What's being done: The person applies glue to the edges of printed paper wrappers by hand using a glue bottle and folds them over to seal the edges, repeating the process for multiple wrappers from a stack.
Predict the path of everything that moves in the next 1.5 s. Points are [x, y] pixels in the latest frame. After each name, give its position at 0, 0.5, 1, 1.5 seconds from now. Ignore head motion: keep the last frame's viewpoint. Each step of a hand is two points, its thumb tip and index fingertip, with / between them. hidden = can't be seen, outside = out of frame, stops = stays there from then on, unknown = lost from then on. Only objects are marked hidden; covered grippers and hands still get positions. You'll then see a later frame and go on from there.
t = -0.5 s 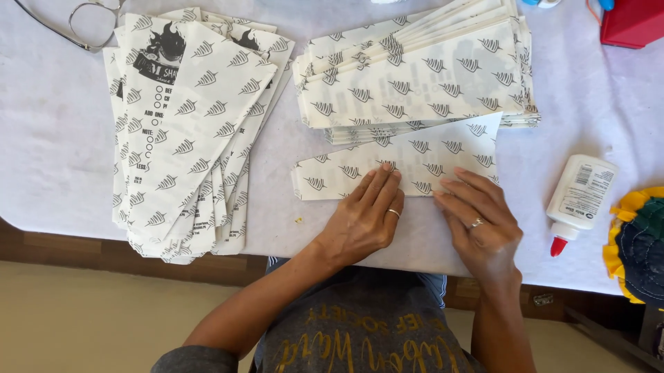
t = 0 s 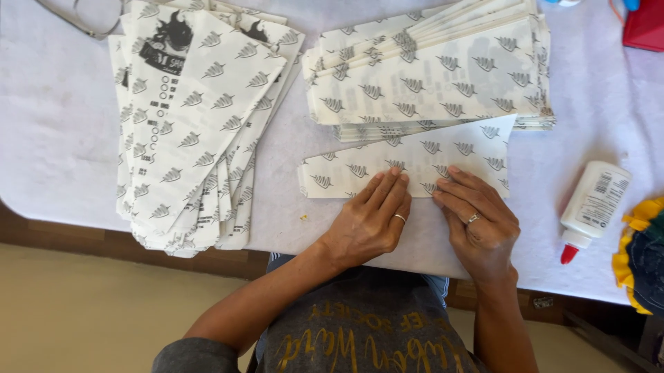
left hand: [404, 201]/[406, 192] [383, 210]/[386, 195] [346, 207]/[330, 210] [400, 176]/[385, 141]
right hand: [435, 192]/[434, 192] [418, 206]/[415, 189] [467, 228]/[514, 185] [419, 192]/[449, 137]

